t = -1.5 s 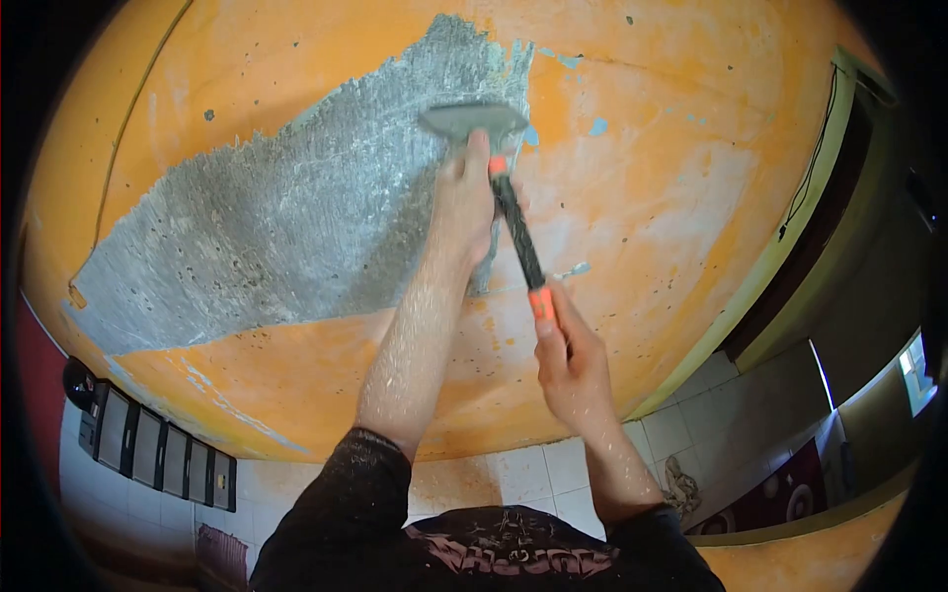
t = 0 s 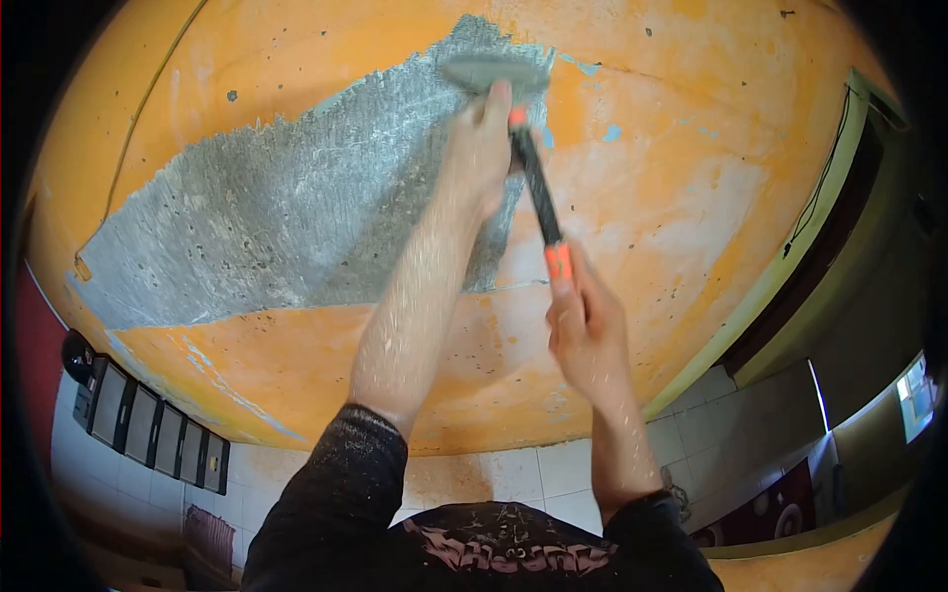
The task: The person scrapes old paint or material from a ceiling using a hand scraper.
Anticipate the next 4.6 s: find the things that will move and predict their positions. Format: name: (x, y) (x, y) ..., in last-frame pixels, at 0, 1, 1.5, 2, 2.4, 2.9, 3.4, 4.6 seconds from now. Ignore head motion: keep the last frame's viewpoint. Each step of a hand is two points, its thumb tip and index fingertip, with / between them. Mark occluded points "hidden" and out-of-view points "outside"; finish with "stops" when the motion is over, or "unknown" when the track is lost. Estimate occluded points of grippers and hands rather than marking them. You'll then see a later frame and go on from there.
paint scraper with black and orange handle: (524, 141) (492, 340) (489, 347) (497, 340) (493, 348) (498, 343) (496, 331) (503, 340)
left hand: (501, 83)/(525, 106) (478, 310)/(499, 319) (479, 315)/(498, 326) (489, 306)/(509, 317) (485, 314)/(506, 323) (483, 306)/(507, 316) (483, 296)/(494, 318) (490, 303)/(513, 315)
right hand: (558, 279)/(558, 243) (509, 414)/(514, 388) (492, 416)/(500, 395) (502, 406)/(501, 392) (505, 414)/(506, 399) (506, 409)/(508, 393) (507, 400)/(507, 384) (514, 407)/(516, 391)

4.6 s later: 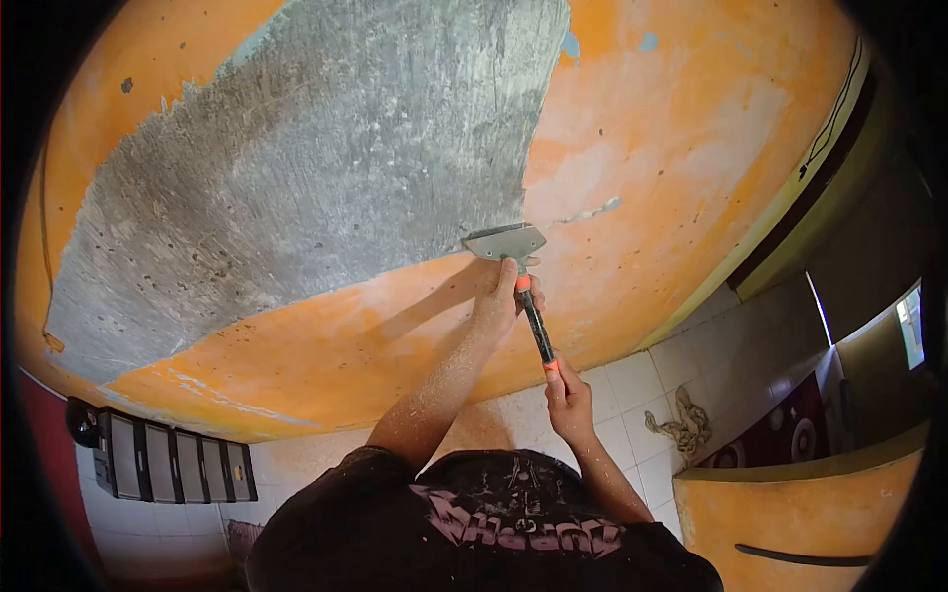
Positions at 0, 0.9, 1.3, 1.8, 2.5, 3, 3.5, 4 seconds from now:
paint scraper with black and orange handle: (526, 296) (525, 302) (527, 299) (534, 293) (530, 297) (534, 257) (537, 256) (531, 289)
left hand: (506, 257)/(534, 265) (504, 264)/(531, 274) (509, 262)/(537, 271) (514, 259)/(543, 266) (511, 255)/(539, 264) (508, 208)/(537, 228) (514, 209)/(544, 230) (511, 237)/(537, 260)
right hand: (550, 371)/(548, 351) (546, 372)/(547, 352) (548, 371)/(549, 351) (557, 368)/(553, 349) (556, 367)/(554, 350) (562, 351)/(561, 329) (565, 343)/(558, 327) (557, 367)/(555, 346)

